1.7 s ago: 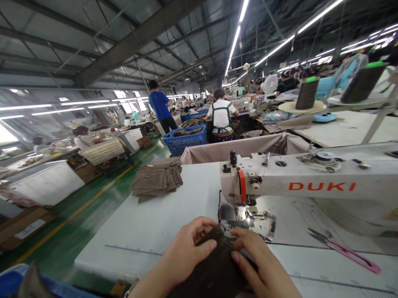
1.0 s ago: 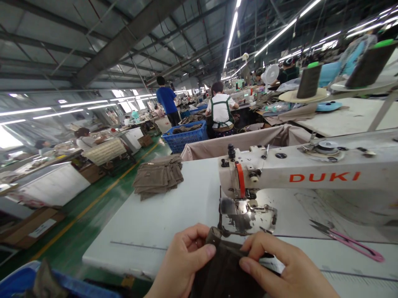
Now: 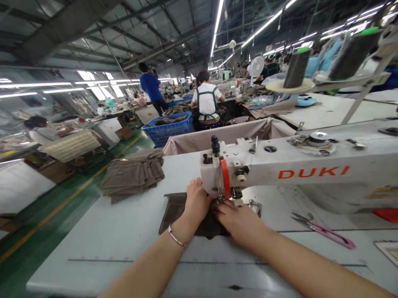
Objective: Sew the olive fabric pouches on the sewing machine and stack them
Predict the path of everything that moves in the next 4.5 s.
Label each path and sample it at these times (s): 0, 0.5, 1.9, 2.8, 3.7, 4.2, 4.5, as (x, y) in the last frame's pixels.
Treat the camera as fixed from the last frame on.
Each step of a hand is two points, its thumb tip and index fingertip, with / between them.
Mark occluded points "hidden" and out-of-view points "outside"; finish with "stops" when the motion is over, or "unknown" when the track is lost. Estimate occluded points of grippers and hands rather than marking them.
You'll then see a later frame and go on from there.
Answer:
olive fabric pouch: (194, 215) (198, 220) (198, 219) (198, 217) (202, 213) (197, 207) (197, 208)
right hand: (224, 219)/(218, 220) (231, 226)/(221, 221) (238, 226)/(227, 225) (236, 243)/(227, 243) (246, 231)/(238, 236) unknown

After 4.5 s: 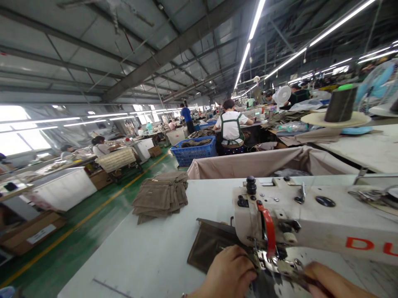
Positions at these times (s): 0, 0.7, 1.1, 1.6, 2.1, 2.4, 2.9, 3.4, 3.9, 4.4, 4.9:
left hand: (259, 276)/(257, 273) (250, 269)/(258, 271) (250, 270)/(258, 275) (250, 270)/(260, 274) (250, 271)/(261, 274) (250, 271)/(260, 274) (251, 272)/(259, 276) (254, 282)/(262, 281) (255, 279)/(262, 282) (250, 283)/(255, 277) (261, 297)/(269, 287)

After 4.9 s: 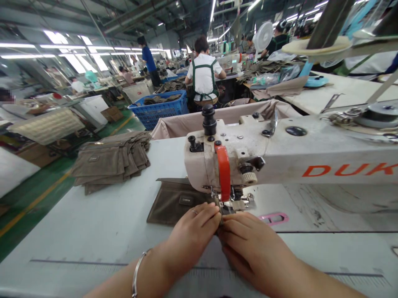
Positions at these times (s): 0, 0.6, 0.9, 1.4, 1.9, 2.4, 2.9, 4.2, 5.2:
olive fabric pouch: (185, 206) (186, 197) (188, 198) (187, 197) (188, 189) (188, 188) (179, 208) (196, 248) (198, 249)
left hand: (217, 228)/(225, 218) (216, 217)/(222, 211) (215, 218)/(222, 217) (214, 217)/(221, 220) (213, 207)/(219, 210) (211, 199)/(217, 200) (211, 208)/(214, 208) (176, 232)/(184, 230) (188, 294)/(218, 257)
right hand: (229, 245)/(214, 238) (226, 237)/(214, 227) (235, 231)/(225, 230) (237, 228)/(222, 223) (232, 222)/(218, 208) (230, 221)/(218, 209) (231, 221)/(218, 210) (219, 233)/(219, 229) (247, 287)/(230, 280)

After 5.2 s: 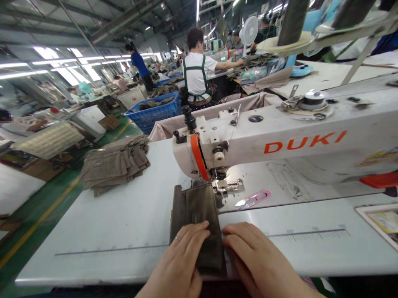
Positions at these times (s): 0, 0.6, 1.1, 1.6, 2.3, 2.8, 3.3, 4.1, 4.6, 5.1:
olive fabric pouch: (197, 228) (195, 225) (196, 221) (196, 223) (196, 222) (196, 221) (193, 210) (192, 187) stops
left hand: (191, 264)/(213, 232) (199, 264)/(223, 231) (204, 250)/(218, 231) (211, 256)/(220, 252) (217, 263)/(227, 262) (216, 261)/(226, 267) (210, 242)/(220, 247) (204, 204)/(215, 204) (203, 188)/(210, 193) (203, 188)/(210, 191)
right hand: (237, 251)/(223, 248) (224, 257)/(217, 255) (230, 264)/(223, 263) (241, 270)/(227, 266) (242, 277)/(230, 275) (241, 276)/(227, 269) (229, 250)/(218, 246) (224, 213)/(212, 209) (223, 203)/(212, 199) (223, 204)/(213, 201)

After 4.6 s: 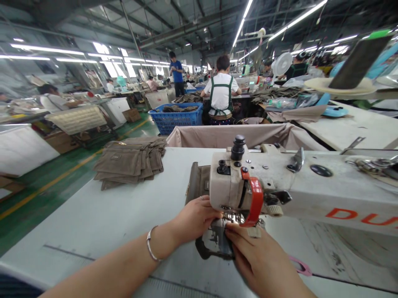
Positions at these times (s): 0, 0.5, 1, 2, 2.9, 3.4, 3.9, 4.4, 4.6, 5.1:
olive fabric pouch: (206, 211) (207, 209) (194, 211) (197, 249) (195, 227) (199, 220) (199, 215) (198, 213) (199, 211) (200, 210)
left hand: (216, 216)/(223, 224) (215, 215)/(223, 222) (219, 226)/(227, 229) (228, 256)/(238, 247) (225, 260)/(231, 250) (223, 241)/(229, 230) (221, 237)/(225, 236) (225, 229)/(228, 233) (223, 224)/(226, 227) (221, 222)/(224, 224)
right hand: (239, 244)/(225, 234) (237, 245)/(225, 236) (237, 247)/(225, 239) (247, 269)/(233, 271) (243, 250)/(225, 233) (247, 242)/(236, 237) (239, 242)/(237, 243) (238, 237)/(230, 237) (239, 231)/(230, 227) (237, 228)/(228, 224)

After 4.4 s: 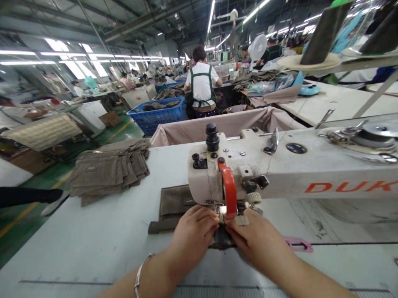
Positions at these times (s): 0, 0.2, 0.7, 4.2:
olive fabric pouch: (190, 211) (191, 209) (193, 207) (109, 172)
left hand: (218, 221)/(222, 224) (216, 216)/(220, 218) (215, 214)/(218, 216) (128, 178)/(123, 170)
right hand: (231, 226)/(225, 227) (231, 220)/(223, 218) (230, 217)/(222, 215) unknown

